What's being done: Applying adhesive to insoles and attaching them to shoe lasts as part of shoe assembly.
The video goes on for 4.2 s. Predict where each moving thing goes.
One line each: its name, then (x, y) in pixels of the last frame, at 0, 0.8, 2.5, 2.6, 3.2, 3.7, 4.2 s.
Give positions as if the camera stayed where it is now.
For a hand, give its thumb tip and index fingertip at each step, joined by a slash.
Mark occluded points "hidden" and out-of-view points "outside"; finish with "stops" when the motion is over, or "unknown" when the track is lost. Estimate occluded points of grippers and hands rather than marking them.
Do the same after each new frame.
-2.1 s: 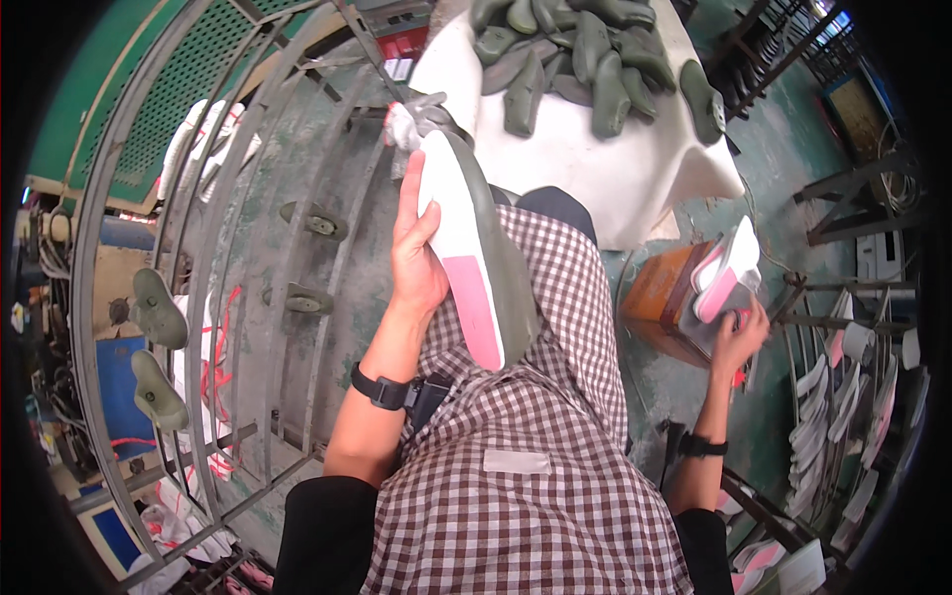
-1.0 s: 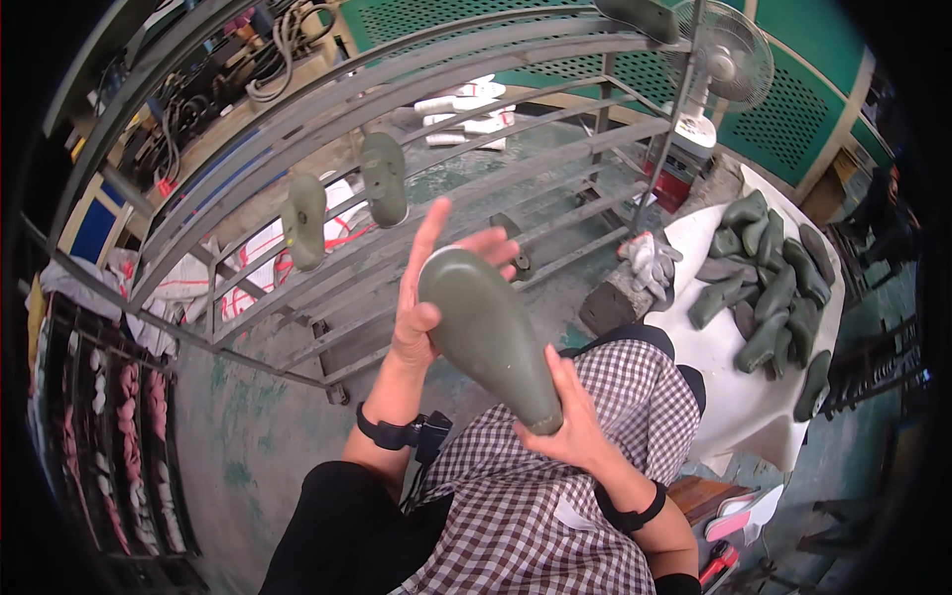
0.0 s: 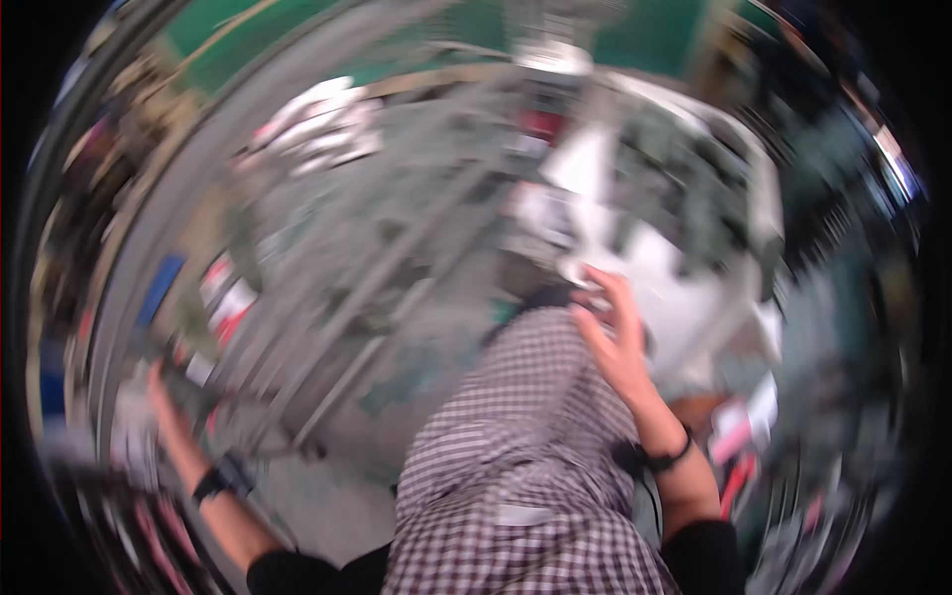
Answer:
green shoe last: (700, 256) (700, 256) (519, 441) (511, 435) (714, 233) (821, 437) (695, 422)
left hand: (162, 357)/(172, 349) (576, 352)/(578, 295) (408, 316)/(425, 295) (425, 309)/(440, 293) (605, 426)/(619, 366) (722, 385)/(740, 365) (605, 343)/(600, 309)
right hand: (578, 316)/(588, 270) (636, 247)/(660, 235) (537, 459)/(537, 447) (533, 455)/(532, 443) (703, 313)/(741, 285) (737, 461)/(766, 417) (736, 409)/(759, 403)

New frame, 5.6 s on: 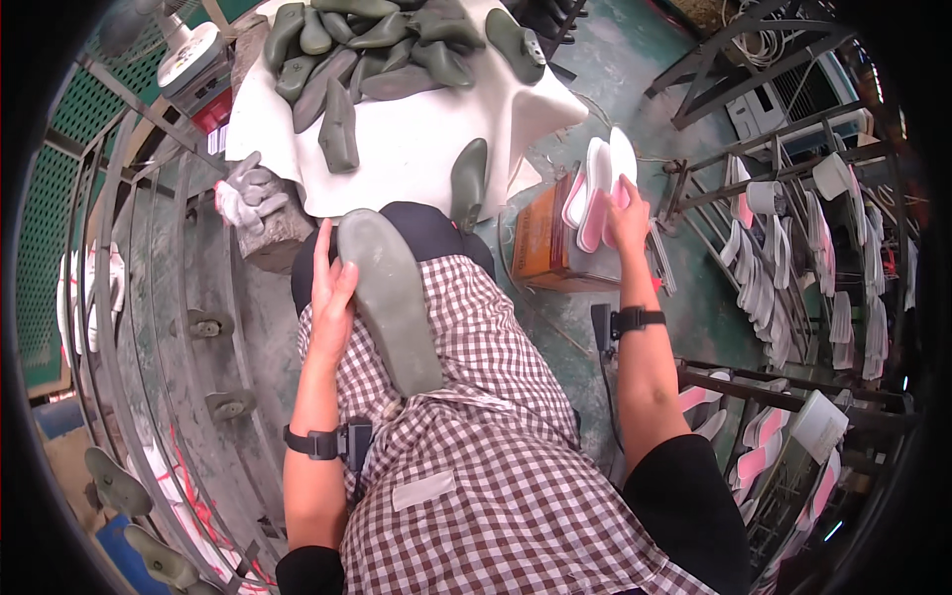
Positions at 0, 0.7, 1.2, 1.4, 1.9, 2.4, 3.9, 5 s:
green shoe last: (390, 302) (387, 331) (389, 321) (389, 319) (391, 324) (385, 321) (385, 313) (384, 321)
pink and white insole: (597, 193) (403, 305) (406, 298) (405, 289) (404, 290) (402, 293) (394, 298) (394, 296)
red pneumatic staple gun: (648, 254) (648, 254) (648, 254) (648, 254) (648, 254) (648, 254) (666, 239) (551, 284)
left hand: (352, 261)/(327, 221) (383, 266)/(351, 214) (385, 251)/(390, 228) (378, 239)/(388, 226) (374, 241)/(384, 228) (372, 250)/(383, 231) (408, 323)/(372, 226) (414, 315)/(369, 227)
right hand: (604, 196)/(627, 176) (405, 356)/(428, 261) (400, 346)/(427, 250) (412, 361)/(427, 267) (444, 389)/(422, 338) (443, 390)/(419, 346) (651, 253)/(660, 251) (556, 307)/(551, 287)

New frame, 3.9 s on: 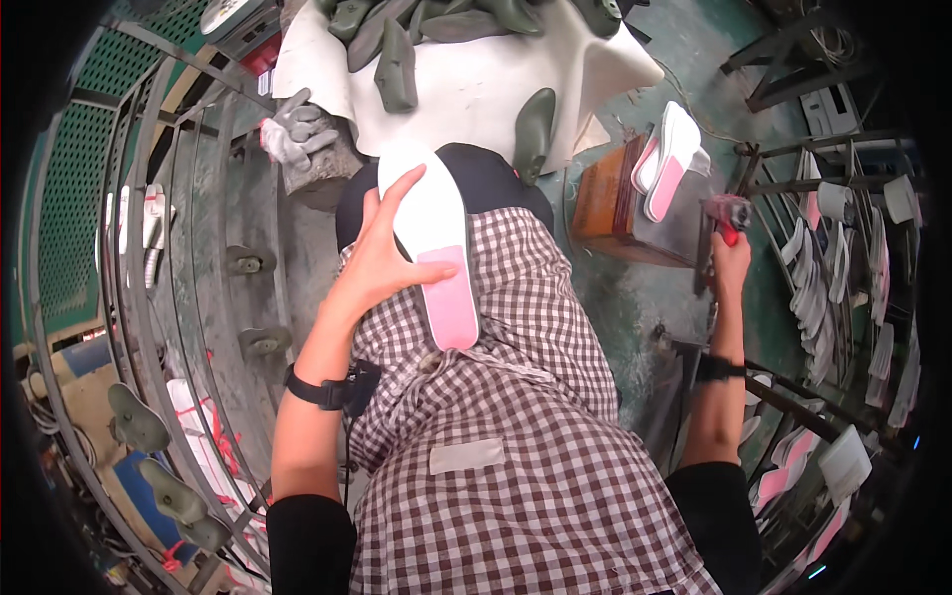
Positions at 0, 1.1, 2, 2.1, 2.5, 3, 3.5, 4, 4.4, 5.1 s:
green shoe last: (424, 260) (422, 269) (424, 275) (421, 276) (411, 258) (226, 297) (157, 452) hidden hidden hidden
pink and white insole: (434, 245) (435, 243) (442, 246) (438, 247) (427, 244) (231, 341) hidden hidden hidden hidden
red pneumatic staple gun: (727, 220) (608, 249) (505, 195) (559, 195) (711, 214) (702, 228) stops
left hand: (448, 273)/(417, 167) (455, 265)/(413, 168) (454, 258)/(414, 173) (452, 258)/(412, 174) (405, 217)/(386, 175) (179, 370)/(153, 338) (155, 458)/(153, 468) (204, 331)/(152, 332) (320, 133)/(279, 104) (335, 128)/(299, 103)
right hand: (710, 232)/(720, 233) (608, 275)/(605, 252) (527, 231)/(519, 191) (567, 221)/(567, 189) (698, 221)/(714, 204) (330, 373)/(279, 313) (282, 387)/(205, 356) (480, 79)/(479, 65) (427, 25)/(431, 4) outside

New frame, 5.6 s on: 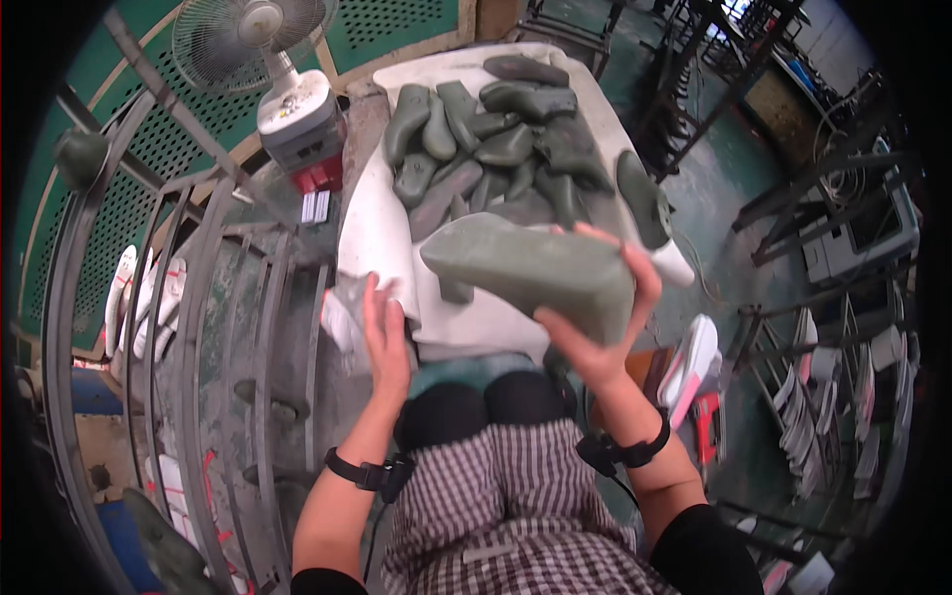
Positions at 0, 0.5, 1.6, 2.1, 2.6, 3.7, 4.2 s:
green shoe last with pale toe: (533, 272) (517, 505) (514, 492) (522, 494) (528, 486) (530, 455) (525, 444)
small stack of pink and white insoles: hidden hidden (691, 371) (687, 363) (609, 337) (569, 284) (575, 277)
left hand: (405, 304)/(389, 277) (486, 455)/(489, 411) (440, 424)/(459, 391) (452, 431)/(467, 399) (464, 434)/(472, 399) (484, 449)/(464, 405) (488, 446)/(464, 402)
right hand: (532, 313)/(618, 243) (659, 403)/(682, 382) (682, 361)/(715, 355) (682, 354)/(712, 333) (613, 357)/(630, 309) (555, 293)/(589, 265) (566, 279)/(584, 247)

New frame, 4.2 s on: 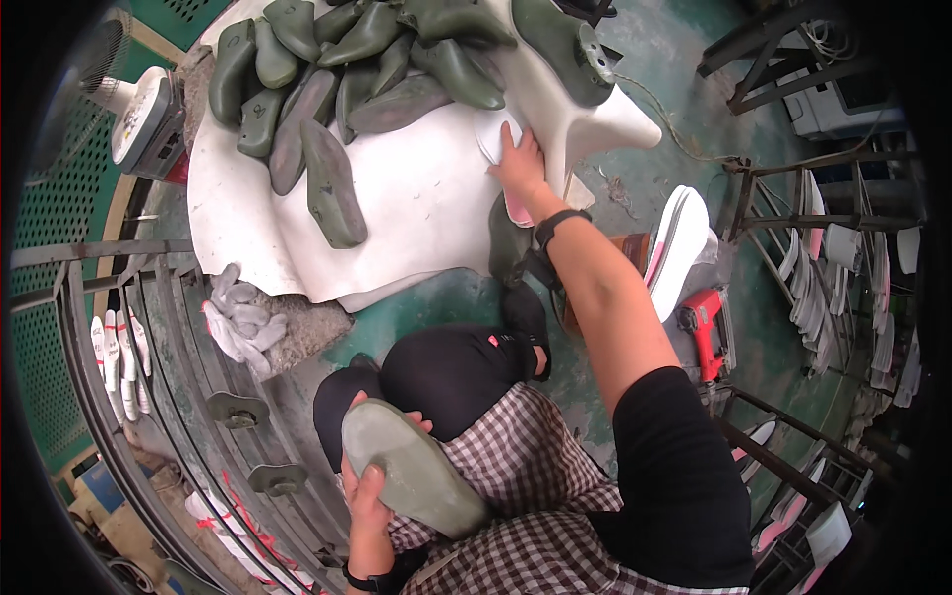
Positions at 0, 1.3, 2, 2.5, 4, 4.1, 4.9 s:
green shoe last with pale toe: (412, 467) (422, 465) (417, 497) (426, 499) (418, 495) (420, 495) (426, 499)
small stack of pink and white insoles: (507, 164) (466, 267) stops
white insole: hidden (691, 238) (420, 473) (429, 473) (417, 476) (420, 475) (425, 474)
left hand: (376, 467)/(363, 393) (375, 444)/(347, 388) (397, 458)/(339, 395) (402, 443)/(384, 416) (428, 480)/(375, 419) (428, 481)/(374, 420) (434, 480)/(385, 418)
right hand: (492, 171)/(504, 126) (662, 268)/(697, 240) (449, 510)/(440, 456) (459, 506)/(443, 455) (623, 415)/(636, 376) (665, 361)/(687, 322) (684, 337)/(686, 329)

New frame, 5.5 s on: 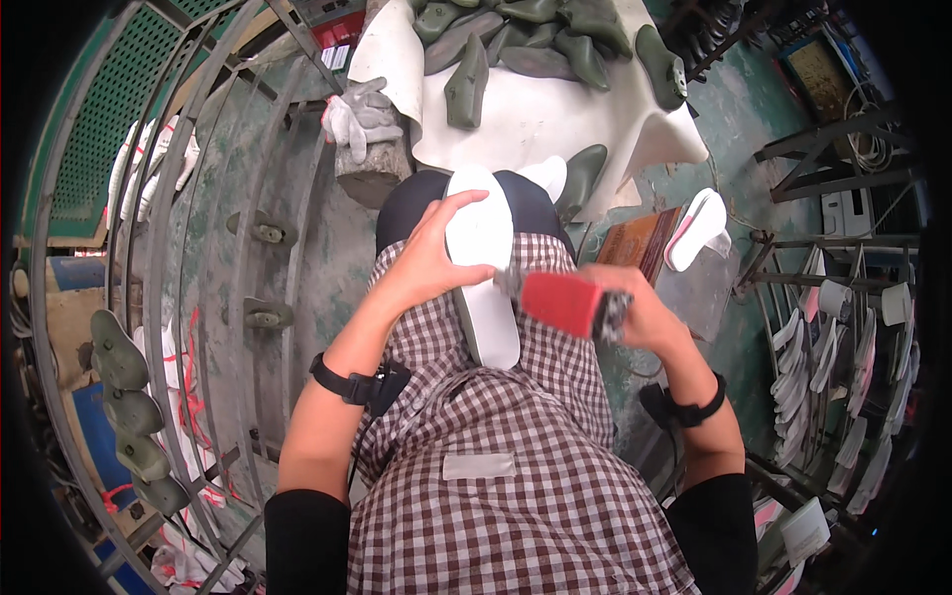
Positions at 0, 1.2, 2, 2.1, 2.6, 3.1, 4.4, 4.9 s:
green shoe last with pale toe: (466, 302) (321, 246) (124, 258) (129, 244) hidden hidden hidden hidden
red pneumatic staple gun: (573, 303) (715, 298) stops
small stack of pink and white insoles: (546, 178) (546, 178) (546, 178) (546, 178) (534, 218) (593, 172) (710, 280) (685, 325)
white insole: (482, 266) (294, 283) hidden hidden hidden hidden hidden hidden
white insole: hidden hidden hidden hidden (516, 209) (558, 162) (627, 225) (684, 241)
left hand: (488, 273)/(483, 198) (222, 277)/(198, 217) (110, 244)/(111, 244) (106, 235)/(91, 251) (467, 291)/(465, 234) (418, 255)/(426, 214) (616, 238)/(612, 217) (675, 248)/(676, 218)
right hand: (582, 323)/(564, 287) (429, 291)/(354, 285) (484, 160)/(486, 117) (560, 174)/(562, 151) (522, 209)/(546, 225) (589, 163)/(597, 161) (720, 296)/(720, 282) (691, 338)/(704, 335)

